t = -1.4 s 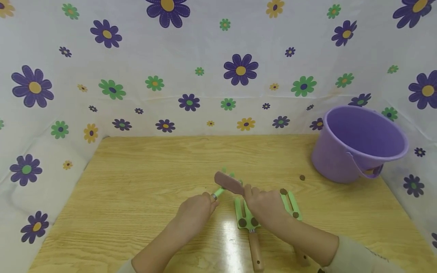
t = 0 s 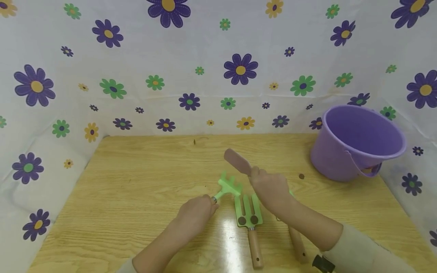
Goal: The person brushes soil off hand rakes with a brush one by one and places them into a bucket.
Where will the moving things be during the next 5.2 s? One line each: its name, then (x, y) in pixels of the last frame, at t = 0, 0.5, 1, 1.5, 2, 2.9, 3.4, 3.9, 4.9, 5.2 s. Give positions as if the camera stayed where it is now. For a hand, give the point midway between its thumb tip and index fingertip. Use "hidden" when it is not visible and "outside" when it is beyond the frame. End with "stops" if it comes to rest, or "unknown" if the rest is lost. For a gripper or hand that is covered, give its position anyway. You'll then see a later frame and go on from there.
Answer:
green hand rake with wooden handle: (221, 194) (221, 192) (222, 188) (225, 174) (220, 186) (220, 185) (219, 182) (221, 187) stops
mauve cleaning brush: (244, 167) (241, 170) (232, 179) (230, 188) (235, 184) (237, 180) (236, 175) (236, 178) (240, 170) (238, 172)
left hand: (206, 206) (208, 202) (211, 197) (210, 195) (209, 196) (208, 195) (205, 192) (208, 198) stops
right hand: (246, 175) (244, 181) (236, 192) (233, 199) (236, 196) (240, 184) (239, 179) (241, 181) (243, 177) (239, 182)

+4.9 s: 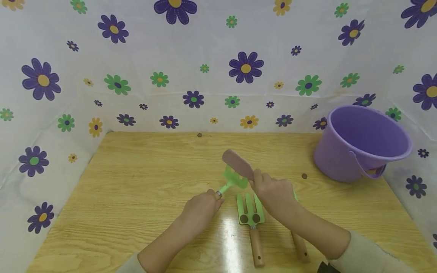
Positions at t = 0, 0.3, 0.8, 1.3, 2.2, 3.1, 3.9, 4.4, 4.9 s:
mauve cleaning brush: (244, 169) (241, 171) (237, 183) (236, 190) (243, 184) (243, 182) (244, 181) (248, 172) (253, 167)
left hand: (211, 200) (211, 198) (213, 198) (213, 198) (213, 198) (214, 199) (213, 200) (212, 201) (221, 199)
right hand: (247, 177) (242, 182) (240, 195) (237, 200) (244, 195) (247, 189) (250, 186) (252, 182) (253, 180)

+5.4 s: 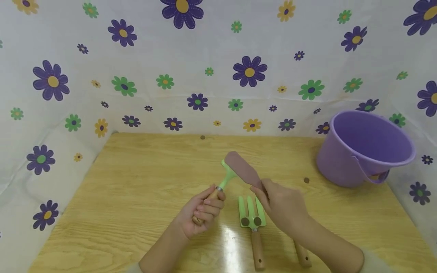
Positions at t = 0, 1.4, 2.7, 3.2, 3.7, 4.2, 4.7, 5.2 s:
mauve cleaning brush: (249, 174) (243, 180) (253, 169) (253, 169) (253, 171) (257, 168) (258, 162) (247, 175)
right hand: (249, 189) (245, 193) (252, 180) (253, 180) (253, 181) (254, 176) (254, 174) (251, 190)

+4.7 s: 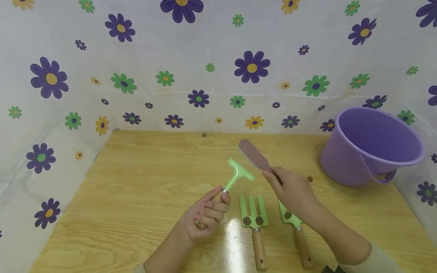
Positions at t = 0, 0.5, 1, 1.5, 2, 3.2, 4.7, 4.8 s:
mauve cleaning brush: (260, 161) (248, 175) (243, 185) (245, 183) (249, 176) (255, 169) (262, 161) (262, 161)
right hand: (256, 173) (252, 190) (247, 195) (249, 192) (254, 187) (253, 178) (257, 172) (256, 174)

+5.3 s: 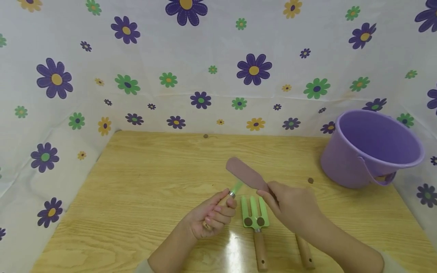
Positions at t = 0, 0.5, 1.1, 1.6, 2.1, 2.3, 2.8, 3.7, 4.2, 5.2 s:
mauve cleaning brush: (253, 179) (247, 189) (253, 182) (260, 173) (260, 172) (260, 172) (259, 174) (260, 169) (250, 181) (246, 187)
right hand: (256, 193) (252, 199) (256, 192) (262, 186) (259, 181) (259, 183) (259, 184) (259, 181) (254, 194) (252, 196)

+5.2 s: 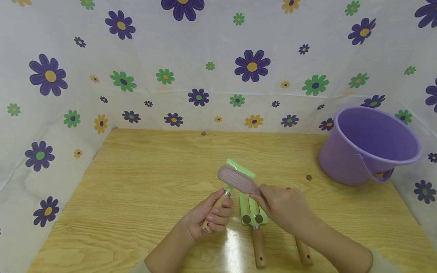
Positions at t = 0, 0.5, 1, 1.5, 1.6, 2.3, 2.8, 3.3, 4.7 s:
green hand rake with wooden handle: (229, 190) (232, 187) (233, 189) (234, 192) (233, 192) (233, 189) (243, 196) (248, 193) (298, 156)
mauve cleaning brush: (244, 184) (250, 177) (258, 169) (257, 173) (257, 173) (272, 176) (294, 181) (307, 186) (340, 216)
left hand: (217, 192) (218, 194) (217, 197) (216, 199) (216, 200) (220, 200) (230, 207) (230, 194) (272, 157)
right hand: (250, 194) (254, 186) (260, 182) (257, 183) (257, 184) (268, 184) (286, 189) (299, 193) (334, 224)

